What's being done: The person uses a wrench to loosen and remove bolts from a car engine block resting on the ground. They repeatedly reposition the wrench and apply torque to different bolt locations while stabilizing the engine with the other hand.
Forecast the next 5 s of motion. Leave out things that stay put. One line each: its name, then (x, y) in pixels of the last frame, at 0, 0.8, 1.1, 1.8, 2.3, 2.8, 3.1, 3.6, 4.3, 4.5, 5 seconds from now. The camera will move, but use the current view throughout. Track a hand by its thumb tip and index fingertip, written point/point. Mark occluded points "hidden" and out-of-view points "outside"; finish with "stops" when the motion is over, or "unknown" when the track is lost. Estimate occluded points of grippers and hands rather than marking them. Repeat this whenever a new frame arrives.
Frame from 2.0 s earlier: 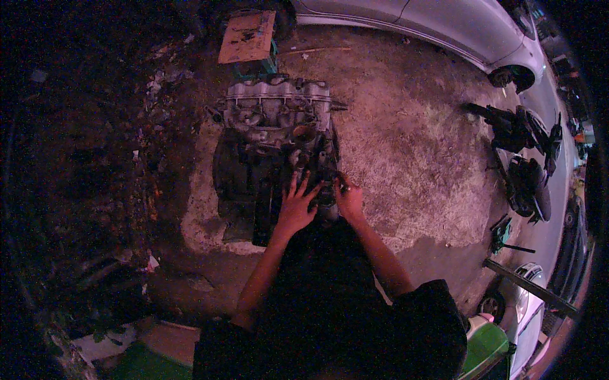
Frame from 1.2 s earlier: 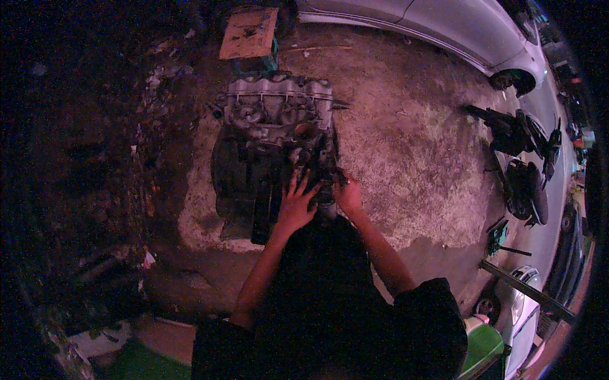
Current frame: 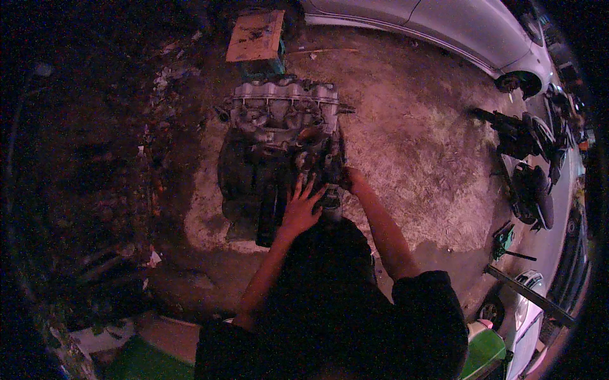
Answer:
metal wrench: (344, 179) (345, 187) (343, 184) (343, 184) (344, 187) (345, 183) (346, 184) (343, 183) (345, 180) (344, 162) (358, 160)
right hand: (344, 165)/(340, 165) (342, 184)/(345, 177) (341, 185)/(344, 178) (341, 185)/(342, 176) (341, 189)/(343, 177) (341, 183)/(343, 175) (344, 182)/(345, 175) (340, 187)/(344, 177) (342, 185)/(344, 175) (337, 163)/(340, 158) (357, 156)/(351, 157)

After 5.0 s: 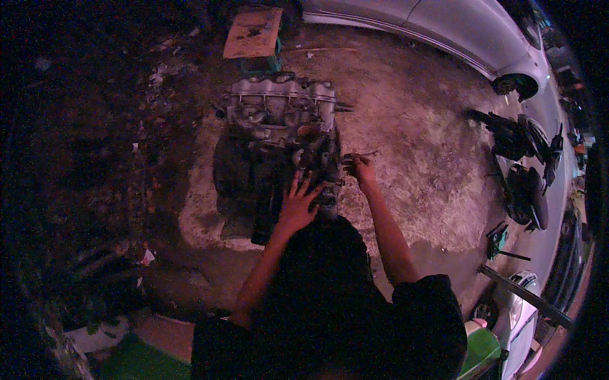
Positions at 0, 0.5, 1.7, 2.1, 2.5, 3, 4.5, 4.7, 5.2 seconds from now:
metal wrench: (354, 160) (348, 179) (343, 176) (342, 167) (353, 164) (349, 174) (338, 185) (341, 171) (337, 150)
right hand: (353, 155)/(347, 156) (349, 179)/(347, 173) (337, 182)/(345, 167) (336, 163)/(333, 163) (350, 160)/(349, 160) (345, 176)/(347, 173) (334, 192)/(338, 177) (338, 173)/(341, 165) (333, 151)/(337, 150)

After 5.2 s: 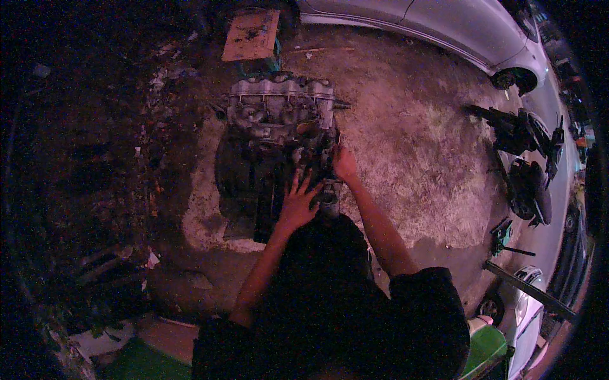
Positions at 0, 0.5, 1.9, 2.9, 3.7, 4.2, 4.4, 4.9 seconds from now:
metal wrench: (338, 147) (345, 158) (339, 188) (340, 162) (343, 150) (341, 149) (341, 144) (338, 135)
right hand: (333, 149)/(338, 148) (348, 157)/(349, 155) (335, 190)/(337, 180) (336, 162)/(342, 159) (339, 146)/(342, 143) (346, 134)/(339, 149) (349, 126)/(341, 140) (346, 118)/(345, 129)

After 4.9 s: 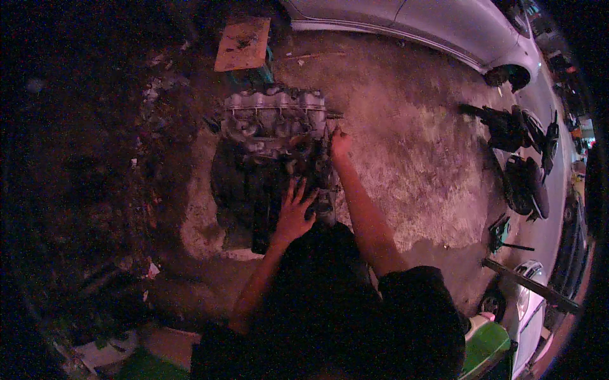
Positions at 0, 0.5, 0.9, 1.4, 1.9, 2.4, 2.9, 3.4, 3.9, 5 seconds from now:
metal wrench: (332, 142) (346, 173) (338, 188) (321, 187) (350, 175) (339, 170) (335, 174) (332, 176) (331, 168) (335, 155)
left hand: (313, 214)/(317, 190) (308, 198)/(308, 187) (323, 191)/(321, 188) (317, 183)/(314, 179) (303, 181)/(302, 178) (305, 190)/(304, 182) (308, 192)/(305, 184) (310, 195)/(308, 187) (307, 196)/(307, 188) (310, 199)/(309, 192)
right hand: (339, 125)/(338, 136) (376, 142)/(370, 152) (368, 159)/(363, 170) (328, 194)/(328, 184) (368, 154)/(351, 159) (351, 152)/(346, 156) (350, 162)/(339, 161) (347, 166)/(334, 163) (334, 159)/(336, 155) (343, 137)/(339, 149)

